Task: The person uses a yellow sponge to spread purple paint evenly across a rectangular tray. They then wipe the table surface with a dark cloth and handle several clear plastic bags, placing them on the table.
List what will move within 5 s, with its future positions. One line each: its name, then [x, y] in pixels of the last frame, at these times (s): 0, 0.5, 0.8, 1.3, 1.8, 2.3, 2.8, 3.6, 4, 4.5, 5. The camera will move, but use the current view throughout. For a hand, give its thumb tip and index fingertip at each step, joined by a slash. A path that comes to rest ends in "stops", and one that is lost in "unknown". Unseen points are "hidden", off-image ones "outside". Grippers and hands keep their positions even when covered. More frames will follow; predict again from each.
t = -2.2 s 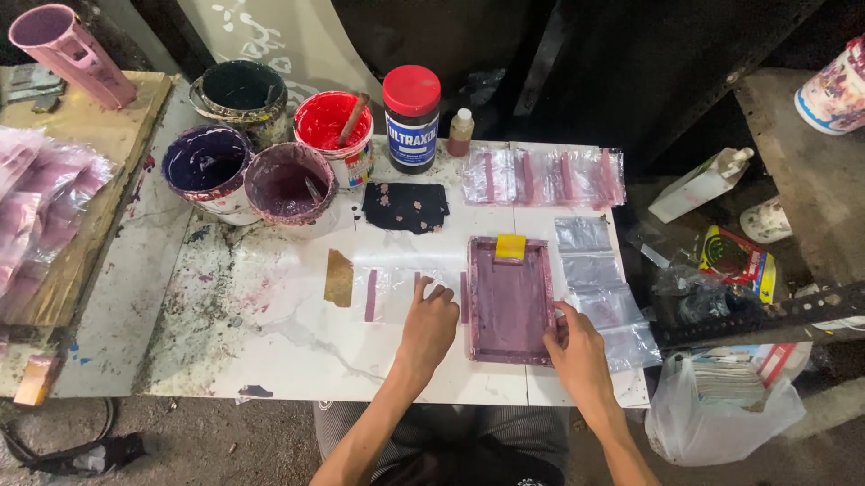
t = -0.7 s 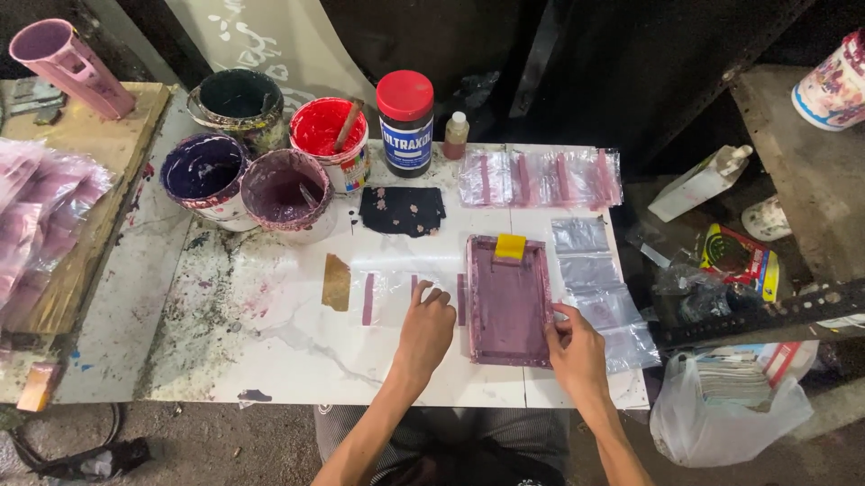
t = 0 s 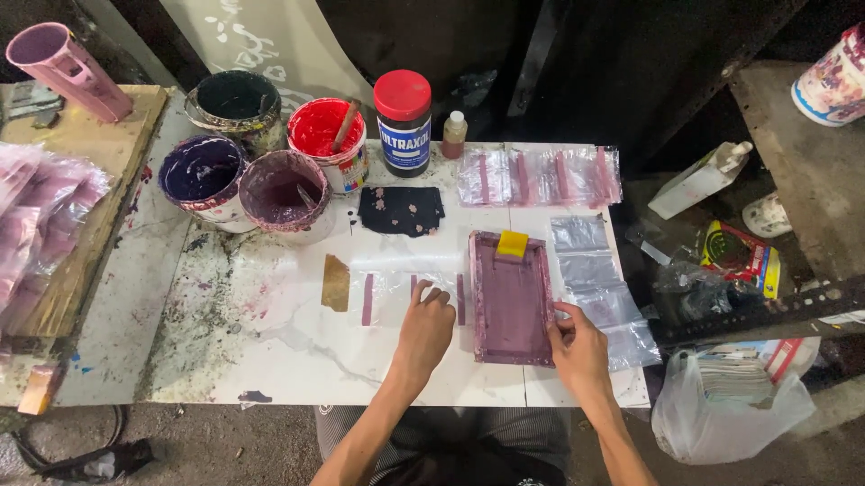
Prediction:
purple rectangular tray with yellow sponge: [512, 298] [514, 297] [514, 297] [384, 314] [311, 321] [293, 308] stops
clear plastic bag strip with purple stripes: [446, 289] [425, 296] [435, 291] [435, 291] [435, 291] [435, 291] [435, 291] [440, 294] [440, 295] [449, 292] [475, 292]
left hand: [436, 314]/[443, 328] [468, 304]/[479, 283] [474, 305]/[482, 288] [337, 286]/[347, 343] [263, 311]/[278, 343] [247, 294]/[260, 325] [269, 293]/[253, 283] [382, 294]/[382, 277] [395, 279]/[413, 256] [409, 262]/[420, 247] [393, 293]/[397, 257]
right hand: [550, 324]/[552, 308] [552, 325]/[554, 308] [552, 326]/[554, 304] [426, 333]/[426, 304] [343, 344]/[344, 331] [317, 336]/[329, 308] [398, 308]/[384, 295] [519, 287]/[519, 281] [524, 284]/[520, 277] [541, 276]/[547, 271] [562, 278]/[571, 275]

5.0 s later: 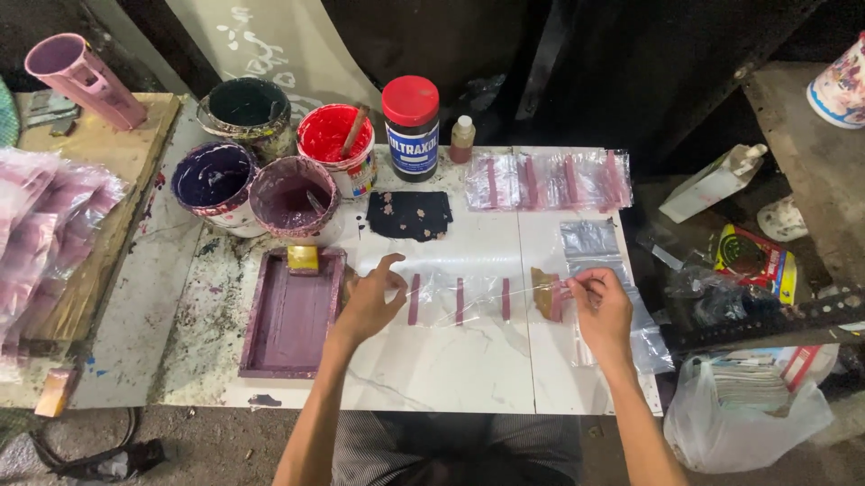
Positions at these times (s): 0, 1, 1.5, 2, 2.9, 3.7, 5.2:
clear plastic bag strip with purple stripes: [482, 298] [524, 249] [557, 182] stops
black cloth: [408, 215] [408, 215] [408, 215] [408, 215] [408, 215] [413, 211] [517, 306]
left hand: [401, 297]/[405, 262] [435, 242]/[427, 220] [478, 185]/[471, 166] [480, 173]/[476, 154] [465, 209]/[467, 225] [434, 234]/[427, 213] [527, 332]/[545, 312]
right hand: [571, 283]/[580, 281] [615, 259]/[617, 256] [646, 181]/[645, 178] [637, 167]/[634, 163] [603, 228]/[588, 226] [534, 271]/[517, 258] [566, 275]/[560, 264]

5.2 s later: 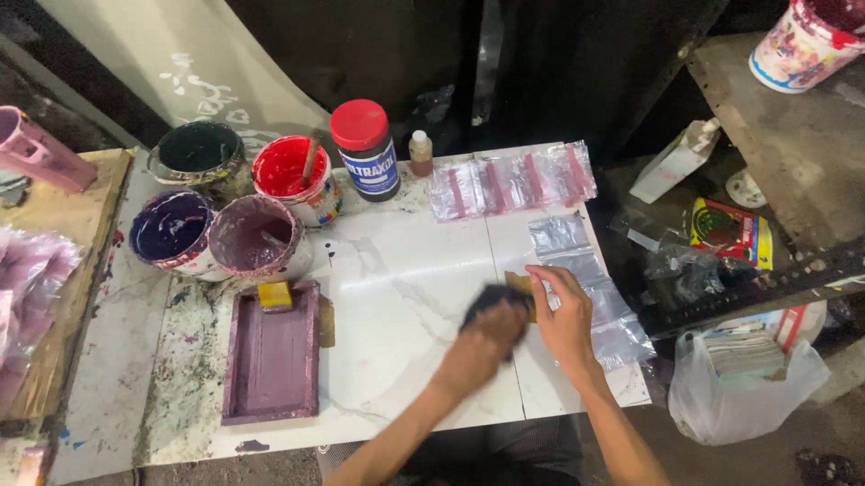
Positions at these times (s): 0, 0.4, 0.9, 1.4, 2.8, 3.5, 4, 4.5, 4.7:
black cloth: [495, 313] [492, 351] [420, 293] [427, 280] [475, 311] [379, 303] [389, 316] [400, 361] [410, 368]
left hand: [508, 338]/[523, 316] [482, 381]/[520, 354] [427, 319]/[435, 283] [445, 297]/[448, 269] [509, 329]/[493, 303] [300, 308]/[285, 284] [327, 296]/[317, 270] [339, 296]/[331, 270] [339, 300]/[330, 275]
right hand: [534, 278]/[526, 268] [528, 283]/[524, 269] [527, 283]/[525, 266] [522, 284]/[522, 266] [504, 297]/[487, 285] [354, 315]/[337, 300] [353, 319]/[354, 329] [370, 373]/[377, 384] [391, 371]/[375, 381]

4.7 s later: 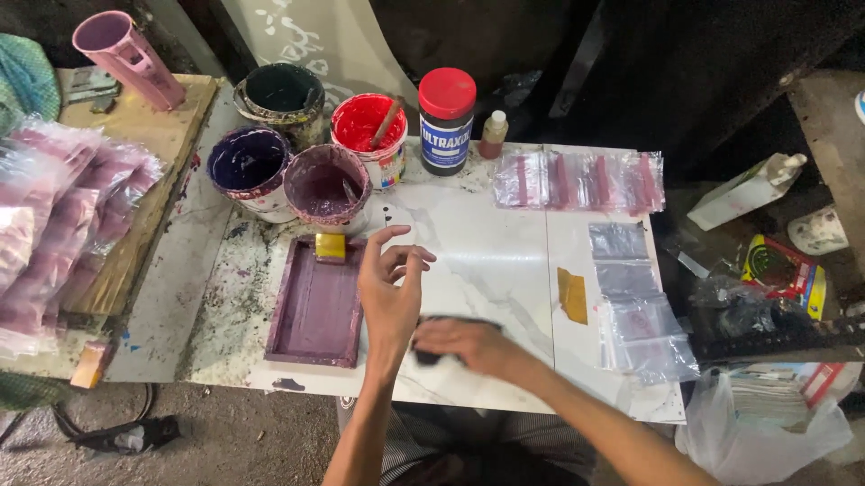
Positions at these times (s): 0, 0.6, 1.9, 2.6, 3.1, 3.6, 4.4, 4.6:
black cloth: [453, 339] [483, 287] [484, 309] [491, 281] [496, 263] [456, 242] [459, 276] [464, 284]
left hand: [414, 256]/[410, 231] [434, 245]/[425, 233] [416, 253]/[437, 244] [390, 260]/[397, 247] [454, 263]/[464, 252] [447, 269]/[453, 254] [455, 298]/[468, 280] [461, 293]/[462, 264]
right hand: [440, 337]/[420, 344] [475, 298]/[465, 270] [471, 323]/[466, 296] [392, 354]/[385, 334] [486, 270]/[486, 240] [446, 263]/[439, 228] [456, 288]/[446, 253] [472, 275]/[473, 226]

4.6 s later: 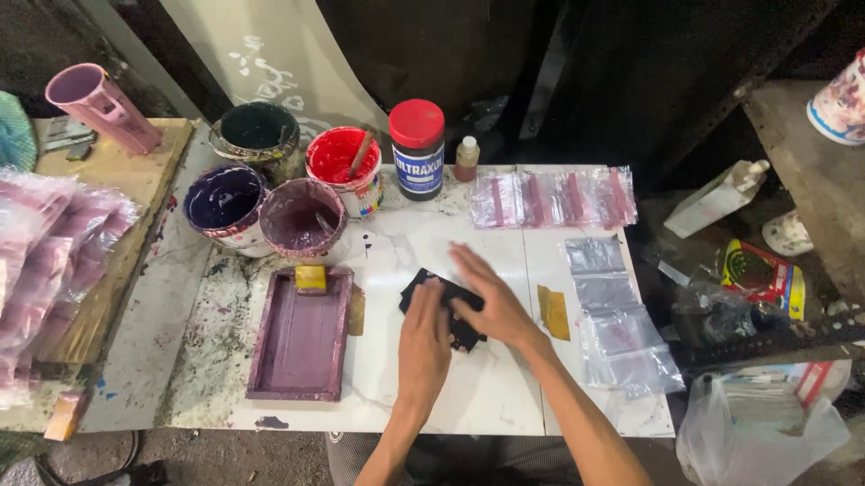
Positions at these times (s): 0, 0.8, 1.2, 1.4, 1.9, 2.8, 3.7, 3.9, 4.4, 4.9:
black cloth: [443, 309] [414, 232] stops
plain clear plastic bag strip: [616, 315] [616, 315] [616, 315] [616, 315] [612, 316] [621, 318] [629, 305] [629, 307] [648, 301] [647, 314]
left hand: [440, 318]/[440, 289] [440, 241]/[418, 221] [465, 275]/[454, 240] [477, 282]/[464, 244] [486, 290]/[471, 250] [591, 265]/[579, 254] [585, 264]/[564, 244] [584, 264]/[565, 248] [587, 248]/[572, 240] [616, 282]/[622, 280]
right hand: [450, 300]/[447, 251] [521, 320]/[505, 296] [602, 282]/[601, 277] [598, 277]/[591, 269] [595, 273]/[596, 278] [607, 286]/[609, 286] [644, 260]/[662, 246] [648, 261]/[664, 247] [668, 262]/[685, 242] [686, 247]/[674, 243]

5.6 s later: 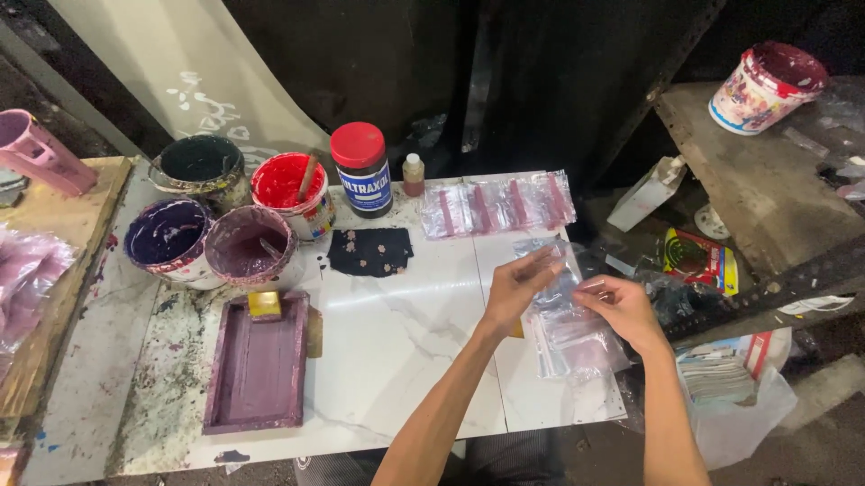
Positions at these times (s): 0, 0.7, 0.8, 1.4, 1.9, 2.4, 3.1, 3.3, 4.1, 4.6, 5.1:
plain clear plastic bag strip: [569, 301] [550, 269] [543, 266] [512, 238] [497, 265] [425, 283] [408, 336] [409, 336] [405, 324] stops
left hand: [563, 267]/[553, 248] [524, 219]/[522, 211] [511, 209]/[507, 199] [453, 202]/[455, 185] [439, 225]/[441, 206] [358, 261]/[353, 249] [331, 341]/[336, 342] [329, 342]/[342, 343] [329, 349]/[346, 354] [328, 356]/[348, 362] [330, 354]/[350, 370]
right hand: [574, 300]/[578, 291] [567, 328]/[567, 316] [566, 332]/[569, 321] [574, 318]/[570, 315] [587, 270]/[593, 244] [479, 310]/[489, 272] [464, 324]/[483, 303] [469, 335]/[477, 330] [475, 316]/[475, 299] [473, 319]/[471, 308] [479, 324]/[475, 312]

